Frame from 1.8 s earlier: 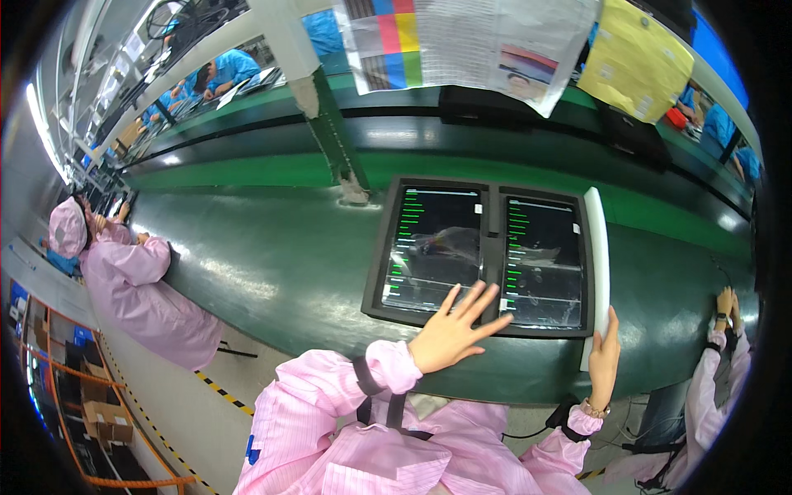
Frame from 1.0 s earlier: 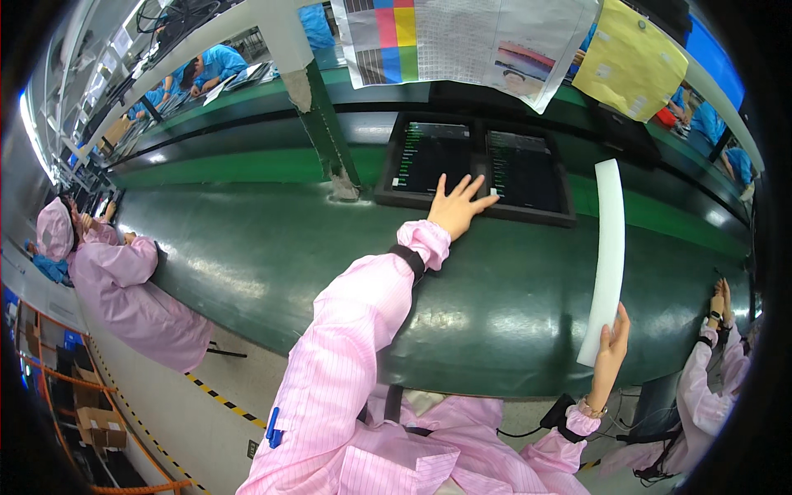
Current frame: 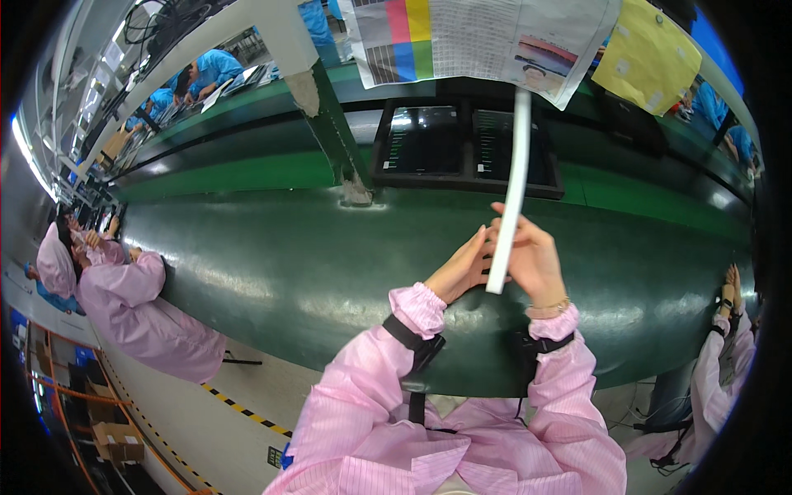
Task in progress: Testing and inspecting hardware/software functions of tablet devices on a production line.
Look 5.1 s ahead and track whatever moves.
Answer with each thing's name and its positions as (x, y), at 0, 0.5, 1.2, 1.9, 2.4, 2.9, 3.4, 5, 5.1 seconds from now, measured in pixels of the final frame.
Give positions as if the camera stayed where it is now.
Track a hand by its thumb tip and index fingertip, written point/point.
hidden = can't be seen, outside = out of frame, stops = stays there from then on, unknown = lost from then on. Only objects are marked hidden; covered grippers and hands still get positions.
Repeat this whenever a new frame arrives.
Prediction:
white foam strip: (515, 192) (486, 208) (495, 203) (484, 206) (482, 204) (478, 204) (479, 205) (472, 223) (476, 229)
left hand: (480, 227)/(508, 230) (481, 245)/(486, 234) (486, 252)/(487, 236) (486, 241)/(484, 236) (483, 240)/(482, 237) (480, 239)/(480, 236) (479, 239)/(480, 237) (466, 236)/(467, 221) (471, 238)/(469, 219)
right hand: (516, 236)/(495, 207) (484, 264)/(469, 242) (482, 261)/(468, 243) (545, 240)/(530, 219) (584, 346)/(589, 302) (579, 343)/(590, 280) (581, 344)/(600, 262) (493, 235)/(483, 222) (493, 233)/(484, 219)

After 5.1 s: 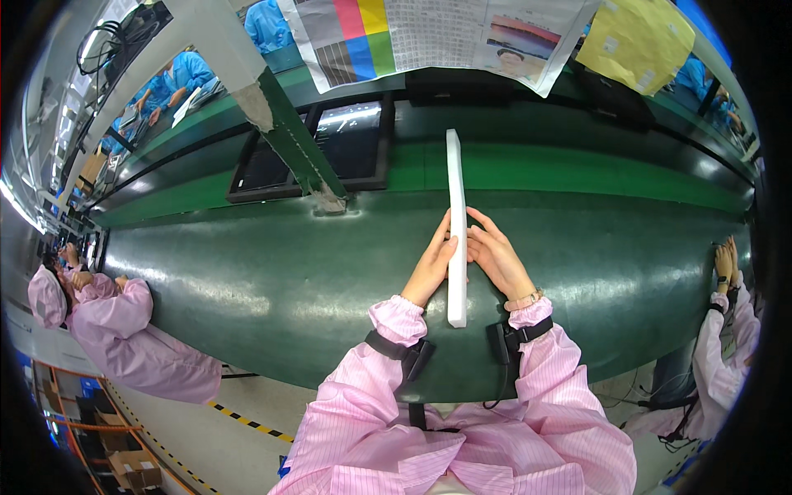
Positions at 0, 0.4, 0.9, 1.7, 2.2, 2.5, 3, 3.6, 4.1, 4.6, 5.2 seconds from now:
left hand: (452, 237)/(449, 214) (459, 242)/(457, 216) (467, 265)/(471, 221) (482, 272)/(470, 234) (484, 273)/(466, 234) (486, 274)/(463, 235) (486, 274)/(465, 233) (485, 269)/(461, 234) (483, 268)/(457, 235) (482, 268)/(465, 230) (482, 269)/(468, 232)
right hand: (475, 228)/(465, 212) (477, 224)/(468, 211) (477, 223)/(472, 209) (471, 226)/(463, 217) (474, 225)/(465, 215) (471, 228)/(467, 212) (470, 229)/(465, 214) (471, 229)/(480, 208) (470, 229)/(480, 201) (470, 229)/(464, 206) (470, 231)/(462, 209)

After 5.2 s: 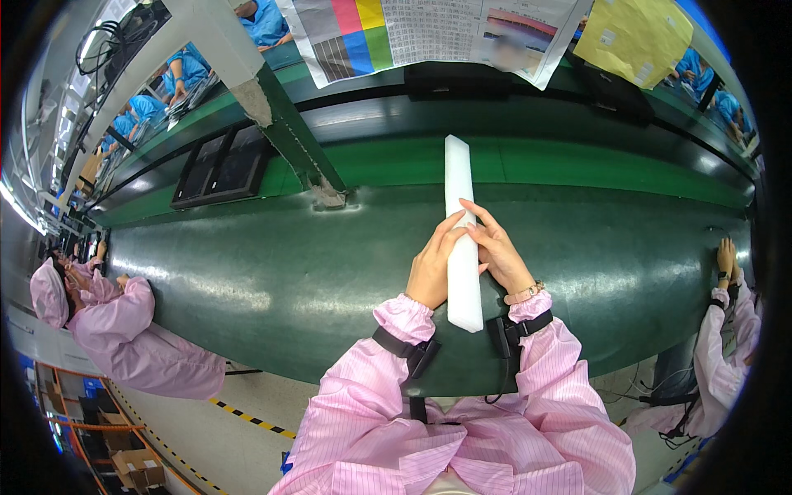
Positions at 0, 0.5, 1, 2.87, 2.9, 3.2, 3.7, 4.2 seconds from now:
left hand: (481, 264)/(467, 227) (482, 266)/(468, 226) (482, 266)/(467, 227) (490, 272)/(467, 227) (493, 274)/(468, 227) (492, 272)/(452, 217) (485, 262)/(469, 225) (485, 265)/(469, 228)

